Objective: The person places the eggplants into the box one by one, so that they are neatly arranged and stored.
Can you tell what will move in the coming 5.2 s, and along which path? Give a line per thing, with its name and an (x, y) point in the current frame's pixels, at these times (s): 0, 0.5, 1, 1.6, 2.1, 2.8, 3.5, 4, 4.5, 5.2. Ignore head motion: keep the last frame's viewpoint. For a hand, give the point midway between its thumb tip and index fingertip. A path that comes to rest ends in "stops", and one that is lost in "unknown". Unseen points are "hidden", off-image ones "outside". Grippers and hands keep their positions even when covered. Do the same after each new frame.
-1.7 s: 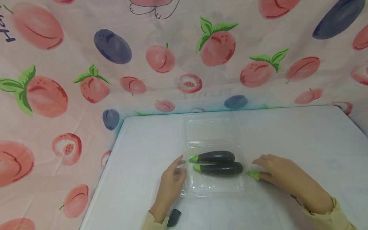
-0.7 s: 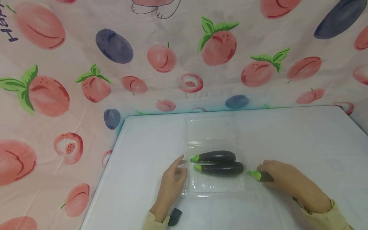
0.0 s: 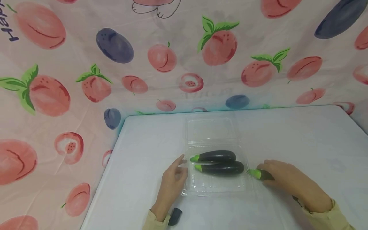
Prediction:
dark purple eggplant with green stem: (273, 176) (274, 172) (275, 170) (275, 167) (277, 165) (268, 163) (255, 162) (243, 164) (234, 166) (226, 170)
right hand: (260, 177) (262, 174) (264, 170) (265, 169) (267, 167) (257, 164) (244, 162) (233, 165) (226, 168) (216, 172)

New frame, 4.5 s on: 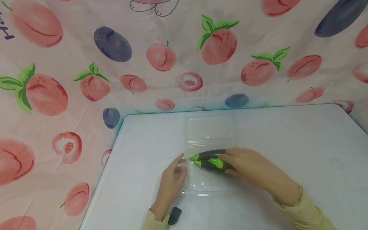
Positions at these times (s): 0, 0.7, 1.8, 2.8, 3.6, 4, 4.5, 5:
dark purple eggplant with green stem: (233, 166) (225, 170) (218, 175) (216, 178) (215, 180) stops
right hand: (225, 167) (215, 172) (207, 175) (206, 178) (206, 181) (206, 181) (206, 180) (209, 174)

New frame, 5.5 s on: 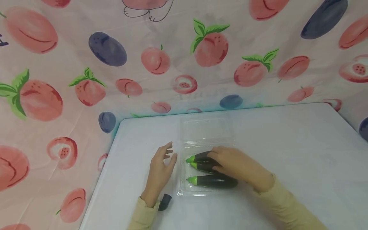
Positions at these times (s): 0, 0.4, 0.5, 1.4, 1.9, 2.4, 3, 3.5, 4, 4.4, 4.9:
left hand: (176, 148) (176, 145) (176, 144) (178, 138) (180, 137) (181, 136) (182, 137) (182, 137) (182, 135) stops
right hand: (213, 163) (219, 154) (220, 152) (227, 136) (230, 130) (232, 130) (232, 132) (232, 131) (233, 130) (233, 129) (235, 127)

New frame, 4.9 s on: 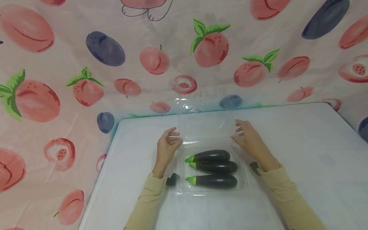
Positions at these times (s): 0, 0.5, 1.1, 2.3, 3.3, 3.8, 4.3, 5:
clear plastic clamshell box: (209, 156) (209, 155) (210, 155) (210, 158) (211, 161) (211, 164) (212, 165) (212, 167)
left hand: (180, 134) (180, 134) (180, 135) (180, 138) (180, 142) (180, 144) stops
right hand: (234, 128) (237, 126) (237, 126) (238, 133) (240, 139) (241, 140) (241, 144) (243, 147)

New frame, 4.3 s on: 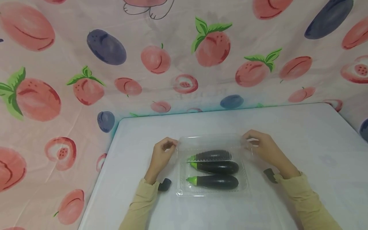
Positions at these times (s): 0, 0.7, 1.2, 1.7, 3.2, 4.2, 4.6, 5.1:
left hand: (178, 144) (179, 145) (180, 146) (180, 147) (179, 152) (178, 166) (178, 171) (180, 180)
right hand: (242, 144) (244, 147) (244, 147) (244, 150) (245, 157) stops

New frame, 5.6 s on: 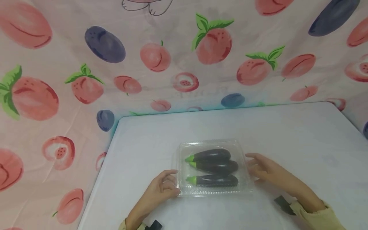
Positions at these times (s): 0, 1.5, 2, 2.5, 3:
right hand: (246, 161) (248, 172) stops

